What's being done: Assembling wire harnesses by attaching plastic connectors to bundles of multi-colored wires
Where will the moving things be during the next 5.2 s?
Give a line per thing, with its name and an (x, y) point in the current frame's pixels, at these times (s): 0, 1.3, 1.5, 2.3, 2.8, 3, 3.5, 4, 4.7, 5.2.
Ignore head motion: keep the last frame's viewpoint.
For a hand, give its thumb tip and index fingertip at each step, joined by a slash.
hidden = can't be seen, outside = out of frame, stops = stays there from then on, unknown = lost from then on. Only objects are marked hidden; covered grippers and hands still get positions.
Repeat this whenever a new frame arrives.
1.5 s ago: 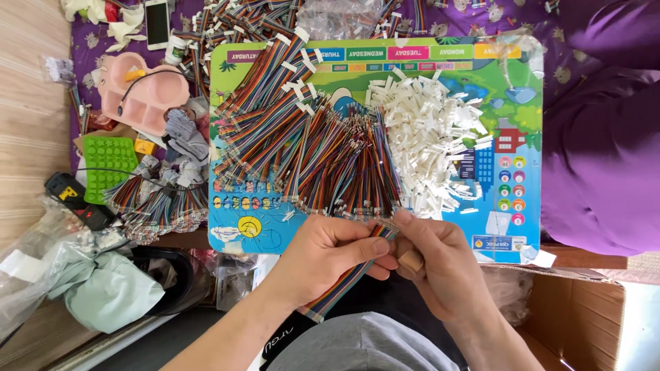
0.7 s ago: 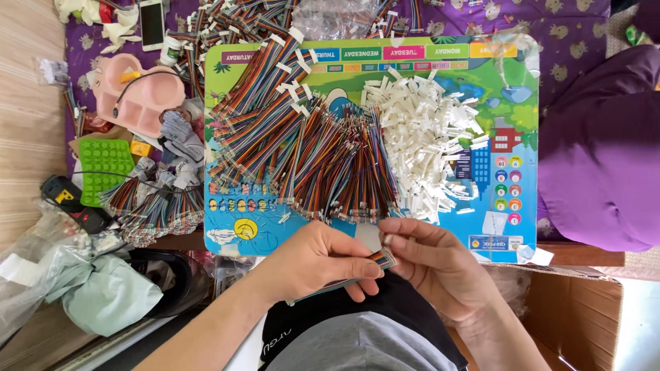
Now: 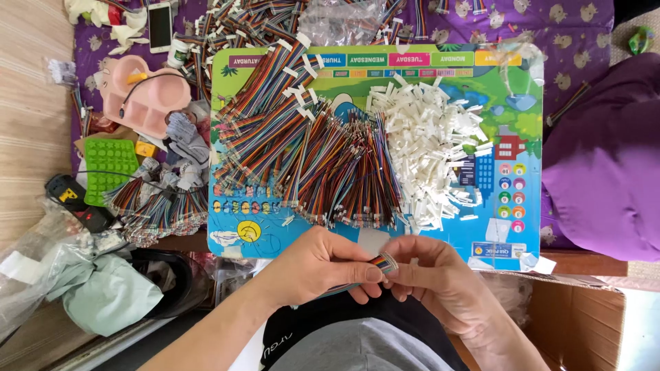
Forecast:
rainbow ribbon cable: (342, 283) (320, 274) (319, 276) (314, 283) (315, 286) (316, 286) (322, 279) (320, 283) (313, 266) (264, 137)
white plastic connector: (392, 263) (388, 267) (386, 271) (380, 273) (380, 272) (384, 273) (379, 268) (373, 272) (364, 255) (306, 125)
left hand: (379, 275)/(386, 278) (373, 279)/(358, 289) (371, 283)/(356, 290) (369, 288)/(356, 294) (368, 291)/(354, 298) (371, 289)/(360, 297) (365, 276)/(361, 291) (364, 277)/(350, 298) (357, 264)/(341, 279) (306, 224)/(299, 182)
right hand: (387, 272)/(383, 260) (394, 272)/(381, 258) (395, 273)/(385, 262) (386, 279)/(381, 267) (385, 276)/(381, 267) (388, 275)/(384, 266) (379, 273)/(379, 268) (368, 279)/(373, 277) (365, 261)/(366, 255) (403, 238)/(392, 240)

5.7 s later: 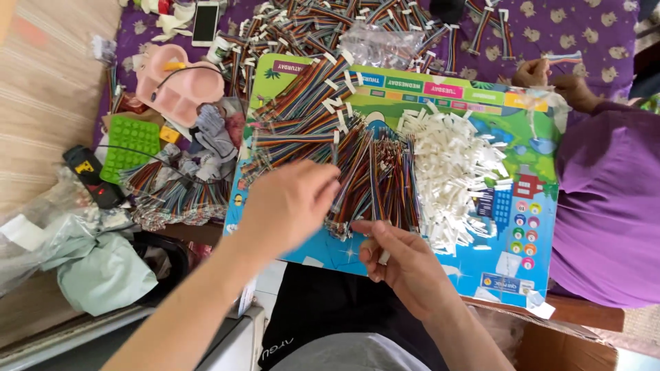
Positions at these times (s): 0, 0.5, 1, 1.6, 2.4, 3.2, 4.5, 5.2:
rainbow ribbon cable: hidden (368, 204) (356, 220) (370, 301) (357, 291) (348, 304) (333, 296) (336, 293)
white plastic connector: (384, 258) hidden hidden hidden (419, 267) (403, 286) (399, 292) (400, 294)
left hand: (335, 183)/(337, 174) (372, 268)/(381, 270) (365, 205)/(377, 206) (408, 272)/(409, 279) (397, 264)/(404, 270) (393, 295)/(397, 304) (390, 303)/(379, 315) (393, 300)/(379, 313)
right hand: (378, 224)/(352, 226) (366, 266)/(352, 272) (363, 281)/(354, 295) (403, 243)/(387, 243) (427, 245)/(402, 222) (406, 280)/(387, 276) (406, 298)/(396, 284) (405, 300)/(395, 288)

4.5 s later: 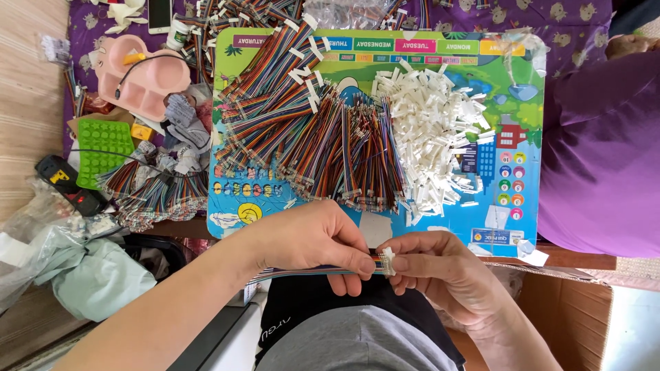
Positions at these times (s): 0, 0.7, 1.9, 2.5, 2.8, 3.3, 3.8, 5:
rainbow ribbon cable: (315, 270) (317, 267) (327, 258) (323, 256) (322, 252) (272, 111) stops
white plastic connector: (388, 259) (389, 261) (383, 252) (378, 247) (374, 243) (315, 91) stops
handful of white connectors: hidden hidden hidden hidden hidden hidden (439, 176) (471, 144)
left hand: (375, 270)/(365, 283) (378, 267)/(366, 281) (377, 261)/(368, 277) (375, 253)/(362, 273) (362, 245)/(336, 256) (318, 184)/(326, 189) (365, 209)/(361, 175) (334, 205)/(338, 203)
right hand: (395, 264)/(384, 251) (394, 266)/(383, 255) (385, 259)/(382, 253) (378, 255)/(376, 250) (375, 249)/(376, 242) (411, 230)/(394, 219) (415, 174)/(433, 167) (489, 110)/(468, 121)

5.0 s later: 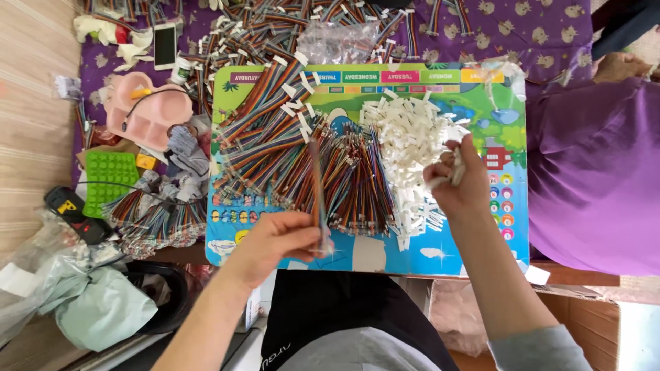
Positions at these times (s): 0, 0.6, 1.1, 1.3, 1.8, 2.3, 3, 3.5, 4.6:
rainbow ribbon cable: (320, 196) (364, 211) (344, 215) (345, 223) (352, 239) (361, 294) (357, 301) (358, 296) (358, 285)
handful of white connectors: (455, 168) (409, 278) (403, 271) (399, 278) (409, 262) (420, 243) (416, 251) hidden hidden
left hand: (321, 232)/(326, 230) (360, 226)/(371, 229) (377, 261)/(385, 251) (358, 221)/(368, 227) (342, 189)/(356, 187) (390, 256)/(388, 272) (385, 266)/(387, 279) (388, 265)/(389, 276) (393, 256)/(399, 262)
right hand: (469, 136)/(451, 147) (375, 253)/(399, 277) (376, 267)/(387, 288) (368, 274)/(374, 290) (376, 298)/(369, 299) (387, 237)/(379, 239) (386, 246)/(376, 245) (395, 246)/(375, 251) (393, 233)/(380, 242)

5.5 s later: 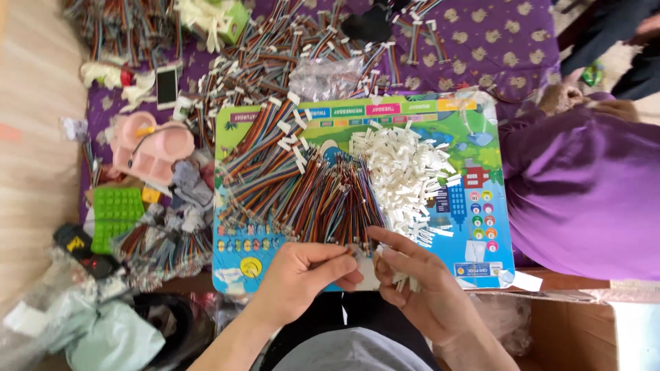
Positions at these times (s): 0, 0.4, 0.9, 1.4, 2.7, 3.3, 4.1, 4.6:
rainbow ribbon cable: (325, 270) (296, 267) (299, 284) (327, 268) (351, 248) (351, 243) (341, 247) (338, 249)
white plastic connector: (383, 250) (362, 265) (361, 285) (395, 267) (415, 254) (413, 250) (402, 253) (396, 248)
handful of white connectors: (404, 281) (381, 288) (389, 289) (429, 289) (462, 280) (460, 275) (444, 251) (439, 251)
left hand: (354, 261)/(361, 270) (340, 278)/(346, 285) (340, 304)/(339, 316) (382, 274)/(378, 283) (415, 255)/(407, 266) (415, 249)/(405, 259) (402, 253)/(388, 258) (403, 249)/(395, 267)
right hand: (383, 255)/(368, 232) (362, 261)/(355, 259) (357, 286)/(350, 283) (402, 268)/(391, 256) (429, 256)/(419, 241) (427, 251)/(419, 237) (414, 248)/(410, 240) (402, 247)/(402, 243)

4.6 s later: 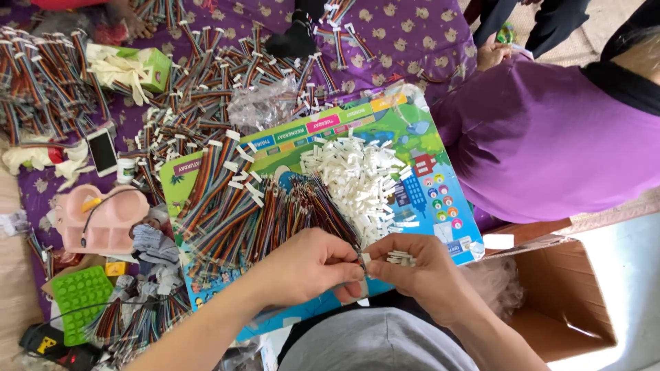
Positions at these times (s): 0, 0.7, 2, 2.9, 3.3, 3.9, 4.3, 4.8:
rainbow ribbon cable: (309, 283) (309, 276) (227, 229) hidden hidden hidden hidden hidden
white plastic connector: (366, 262) (364, 258) (260, 203) hidden hidden hidden hidden hidden
handful of white connectors: (401, 259) (396, 257) hidden (362, 254) (362, 255) (362, 252) hidden hidden
bunch of wire harnesses with white connectors: (214, 202) (214, 202) (214, 202) (214, 201) (212, 197) (208, 186) (186, 169) (144, 156)
left hand: (364, 272)/(361, 291) (352, 270)/(334, 283) (296, 246)/(260, 228) (260, 219)/(252, 212) (251, 215)/(249, 219) (240, 211)/(189, 161) (215, 193)/(166, 144) (164, 174)/(144, 148)
right hand: (366, 265)/(367, 260) (366, 260)/(368, 255) (367, 241)/(361, 236) (351, 259)/(350, 243) (352, 259)/(351, 243) (353, 254)/(352, 243) (357, 253)/(354, 245) unknown

